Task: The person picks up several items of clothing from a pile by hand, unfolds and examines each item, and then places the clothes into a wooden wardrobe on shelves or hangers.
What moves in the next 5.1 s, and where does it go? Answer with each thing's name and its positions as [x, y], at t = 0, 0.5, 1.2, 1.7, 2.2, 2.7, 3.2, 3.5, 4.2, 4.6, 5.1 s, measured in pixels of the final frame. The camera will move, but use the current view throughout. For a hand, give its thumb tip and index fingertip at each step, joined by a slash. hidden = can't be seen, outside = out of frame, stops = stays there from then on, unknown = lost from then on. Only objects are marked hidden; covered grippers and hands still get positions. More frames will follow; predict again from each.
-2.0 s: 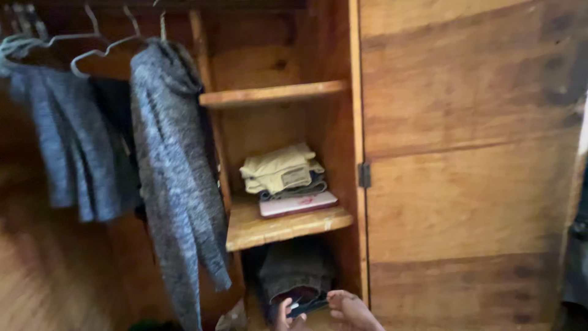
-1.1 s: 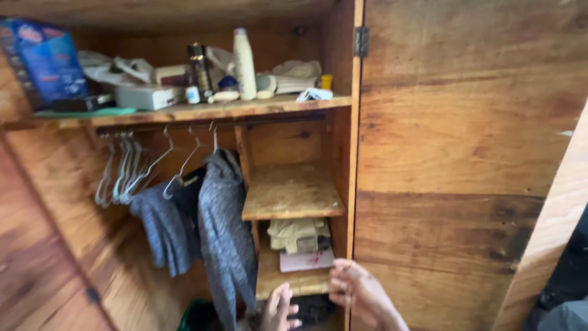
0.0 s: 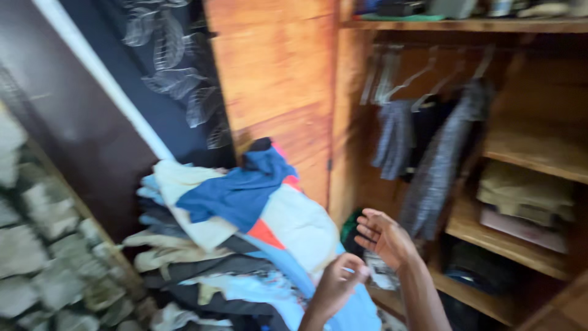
blue shorts with red stripe: [237, 191] [237, 191] [237, 191] [231, 190] [274, 187] [369, 208] [465, 235] [471, 235] [474, 255] [459, 241] [436, 211]
left hand: [365, 272]/[362, 269] [330, 278]/[328, 279] [350, 242]/[353, 242] [270, 179]/[267, 171] [292, 149]/[287, 130] [386, 189]/[368, 179] [424, 244]/[418, 231] [413, 233]/[407, 226] [406, 211]/[405, 214] [420, 199]/[419, 202] [434, 188]/[443, 189]
right hand: [374, 215]/[366, 212] [333, 194]/[328, 197] [322, 188]/[320, 188] [269, 155]/[278, 132] [307, 124]/[303, 122] [401, 157]/[399, 156] [505, 182]/[502, 180] [562, 185]/[561, 180] [558, 226]/[554, 233] [518, 218]/[513, 222] [439, 212]/[455, 193]

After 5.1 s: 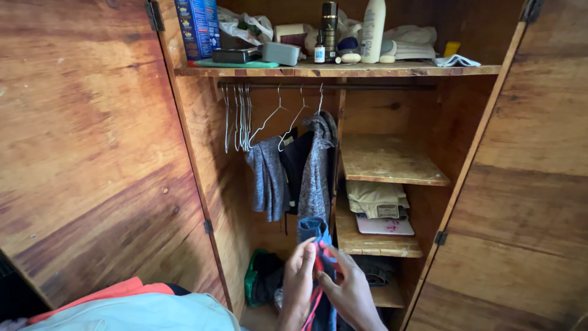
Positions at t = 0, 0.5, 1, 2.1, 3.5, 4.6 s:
blue shorts with red stripe: [318, 267] [315, 283] [323, 285] [331, 294] [346, 289] [351, 264]
left hand: [308, 245]/[318, 239] [290, 264]/[273, 244] [296, 253]/[301, 250] [298, 271]/[302, 259] [308, 282]/[317, 283] [328, 241]/[311, 210]
right hand: [320, 273]/[328, 245] [334, 260]/[328, 247] [364, 258]/[352, 248] [368, 284]/[356, 276] [378, 251]/[367, 254] [386, 253]/[388, 223]

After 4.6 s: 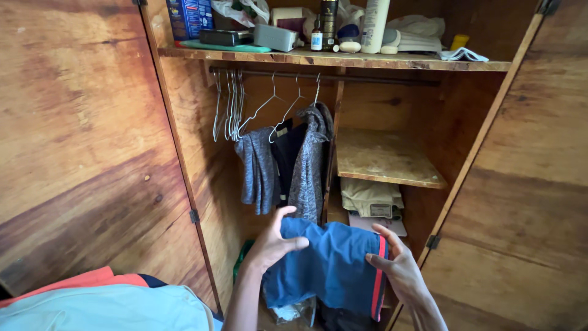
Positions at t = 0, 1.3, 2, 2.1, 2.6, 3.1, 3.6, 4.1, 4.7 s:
blue shorts with red stripe: [329, 267] [338, 266] [337, 267] [334, 266] [337, 265] [321, 258] [310, 255] [306, 256] [326, 241]
left hand: [306, 242]/[293, 207] [303, 229]/[308, 234] [299, 237]/[309, 241] [297, 235]/[309, 241] [300, 240]/[307, 238] [303, 227]/[313, 228] [281, 224]/[302, 225] [279, 228]/[300, 228] [315, 250]/[312, 231]
right hand: [366, 258]/[372, 226] [392, 228]/[382, 228] [382, 244]/[376, 243] [373, 250]/[369, 246] [366, 247]/[365, 236] [337, 233]/[329, 222] [328, 247]/[344, 220] [320, 254]/[320, 245] [337, 252]/[337, 237]

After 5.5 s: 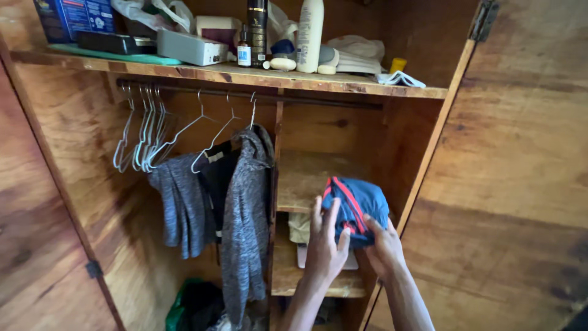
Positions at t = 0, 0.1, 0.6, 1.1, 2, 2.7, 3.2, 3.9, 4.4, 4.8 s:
blue shorts with red stripe: [356, 210] [359, 191] [355, 189] [350, 188] [342, 162] stops
left hand: [348, 231]/[332, 200] [354, 221]/[349, 191] [356, 212]/[351, 190] [353, 207]/[352, 192] [343, 198]/[343, 195] [338, 223]/[335, 225] [236, 312]/[235, 313] outside outside outside
right hand: [367, 215]/[365, 206] [371, 199]/[368, 189] [365, 201]/[376, 191] [360, 200]/[359, 194] [342, 196]/[339, 190] [367, 220]/[369, 217] [301, 260]/[304, 257] outside outside outside

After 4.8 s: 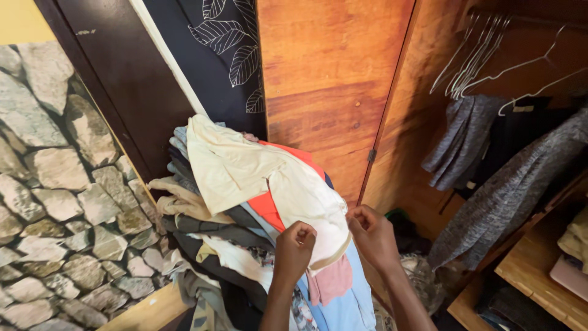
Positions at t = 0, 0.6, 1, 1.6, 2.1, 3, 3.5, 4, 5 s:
cream T-shirt: [266, 179] [266, 179] [269, 180] [268, 185] [271, 197] [402, 209] [522, 296] outside outside
left hand: [312, 234]/[313, 235] [225, 172]/[226, 171] [201, 164]/[186, 158] [200, 151]/[199, 154] [209, 154]/[209, 137] [275, 93]/[274, 100] [440, 133]/[435, 140] [529, 203]/[521, 203] [548, 222]/[543, 230]
right hand: [350, 219]/[350, 219] [248, 183]/[249, 172] [243, 176]/[243, 175] [199, 205]/[206, 207] [215, 150]/[223, 144] [495, 170]/[498, 168] outside outside outside

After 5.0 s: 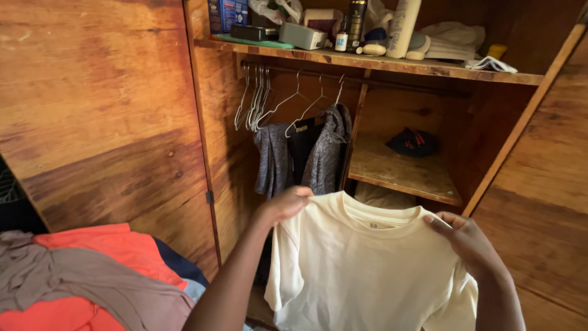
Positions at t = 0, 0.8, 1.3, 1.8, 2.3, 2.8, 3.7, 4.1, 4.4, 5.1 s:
cream T-shirt: [372, 267] [341, 256] [306, 260] [310, 263] [312, 268] [322, 268] [337, 259] [343, 257] [311, 264] [319, 286]
left hand: [314, 201]/[316, 207] [326, 196]/[333, 199] [336, 202]/[345, 201] [334, 227]/[346, 203] [317, 232]/[342, 222] [300, 235]/[300, 223] [313, 203]/[321, 201] [313, 195]/[322, 194] [277, 185]/[289, 186] [282, 247]/[287, 236]
right hand: [427, 217]/[423, 228] [385, 215]/[375, 215] [342, 210]/[340, 207] [349, 211]/[347, 206] [344, 242]/[356, 219] [344, 225]/[351, 223] [394, 218]/[388, 213] [408, 238]/[382, 224] [351, 267]/[326, 259] [353, 260]/[342, 259]

